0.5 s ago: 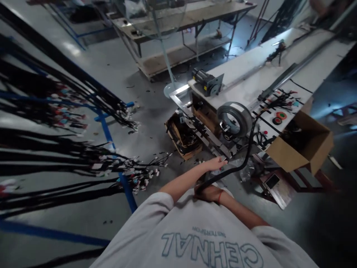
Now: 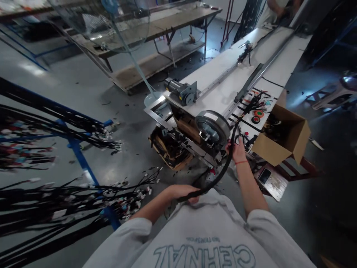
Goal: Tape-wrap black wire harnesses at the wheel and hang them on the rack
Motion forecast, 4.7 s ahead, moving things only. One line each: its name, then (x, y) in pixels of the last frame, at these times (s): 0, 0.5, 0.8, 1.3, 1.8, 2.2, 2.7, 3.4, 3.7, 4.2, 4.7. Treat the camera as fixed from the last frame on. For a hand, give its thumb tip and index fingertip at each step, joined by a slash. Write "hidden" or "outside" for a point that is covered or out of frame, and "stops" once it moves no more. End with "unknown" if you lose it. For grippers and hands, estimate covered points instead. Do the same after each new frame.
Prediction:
black wire harness with connectors: (220, 176) (231, 149) (249, 134) (263, 129) (262, 129) (254, 132) (249, 131) (242, 130) (242, 131) (239, 134) (237, 135)
left hand: (202, 196)/(191, 203) (240, 131)/(248, 134) (248, 133)/(244, 146) (257, 126)/(250, 147) (257, 132)/(252, 147) (249, 124)/(244, 145) (248, 139)/(243, 151) (238, 127)/(242, 141) (238, 138)/(233, 145) (238, 141)/(236, 146) (230, 138)/(226, 143)
right hand: (240, 137)/(235, 142) (238, 153)/(237, 151) (268, 110)/(264, 113) (291, 100)/(285, 116) (299, 100)/(290, 114) (288, 101)/(281, 117) (279, 100)/(271, 110) (276, 102)/(263, 112) (268, 101)/(264, 115) (262, 106)/(259, 119) (251, 111)/(253, 123)

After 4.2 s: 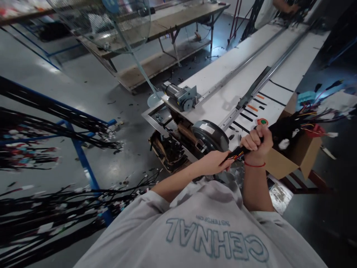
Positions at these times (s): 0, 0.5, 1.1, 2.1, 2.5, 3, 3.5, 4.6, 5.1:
black wire harness with connectors: (237, 153) (234, 155) (235, 158) (203, 155) (199, 153) (198, 155) (198, 149) (168, 184) (183, 187)
left hand: (235, 160)/(234, 165) (227, 155)/(222, 161) (232, 157)/(227, 171) (194, 157)/(201, 174) (188, 163)/(194, 167) (186, 161)/(194, 159) (191, 153)/(197, 161) (173, 152)/(188, 159) (196, 145)/(199, 148)
right hand: (265, 125)/(261, 138) (251, 131)/(253, 144) (244, 132)/(248, 145) (218, 117)/(222, 131) (219, 121)/(222, 133) (219, 123)/(219, 135) (219, 120)/(220, 133) unknown

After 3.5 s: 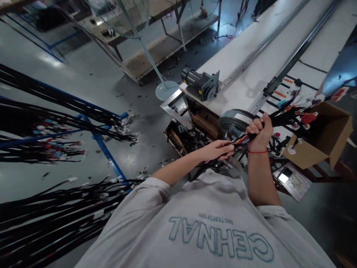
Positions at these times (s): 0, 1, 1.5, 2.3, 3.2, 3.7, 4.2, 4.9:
black wire harness with connectors: (240, 141) (207, 175) (219, 178) (213, 176) (224, 144) (229, 140) (224, 139) (226, 134)
left hand: (234, 145)/(237, 153) (211, 144)/(221, 150) (226, 136)/(228, 139) (228, 150)/(226, 155) (221, 148)/(227, 152) (228, 139)/(233, 147) (218, 155)/(215, 161) (227, 133)/(223, 141)

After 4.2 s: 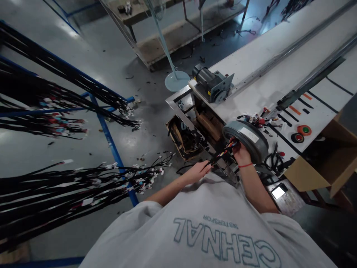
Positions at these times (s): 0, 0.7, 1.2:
left hand: (214, 167)/(211, 172) (229, 146)/(223, 152) (225, 151)/(222, 155)
right hand: (237, 136)/(235, 139) (229, 151)/(231, 149) (233, 155)/(233, 151)

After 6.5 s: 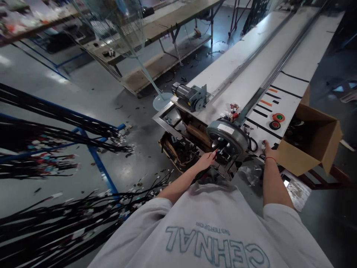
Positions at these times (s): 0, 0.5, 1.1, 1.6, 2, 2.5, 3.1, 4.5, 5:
black wire harness with connectors: (216, 150) (215, 149) (212, 155) (216, 152) (210, 156) (212, 154) (216, 152) (214, 154) (211, 157)
left hand: (217, 150)/(216, 159) (214, 150)/(214, 158) (208, 158)/(206, 167) (215, 149)/(213, 159) (206, 161)/(209, 165) (209, 159)/(209, 167) (214, 151)/(216, 159) (189, 149)/(200, 149) (205, 159)/(208, 157)

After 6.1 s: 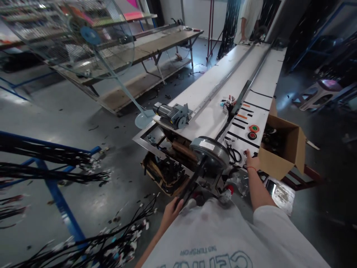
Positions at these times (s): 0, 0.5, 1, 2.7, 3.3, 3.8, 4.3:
black wire harness with connectors: (200, 168) (195, 174) (195, 175) (218, 139) (217, 131) (216, 135) (221, 132)
black scissors: (234, 154) (234, 154) (234, 154) (233, 154) (221, 190) (242, 167) (233, 147)
left hand: (183, 199)/(183, 203) (187, 203)/(185, 197) (183, 202)/(185, 202) (203, 159)/(203, 165) (194, 155)/(189, 151) (197, 162)/(200, 174) (208, 158)/(211, 164)
right hand: (247, 150)/(252, 159) (250, 149)/(252, 158) (246, 151)/(253, 158) (220, 141)/(218, 146) (211, 174)/(206, 191) (234, 163)/(238, 175) (216, 141)/(214, 150)

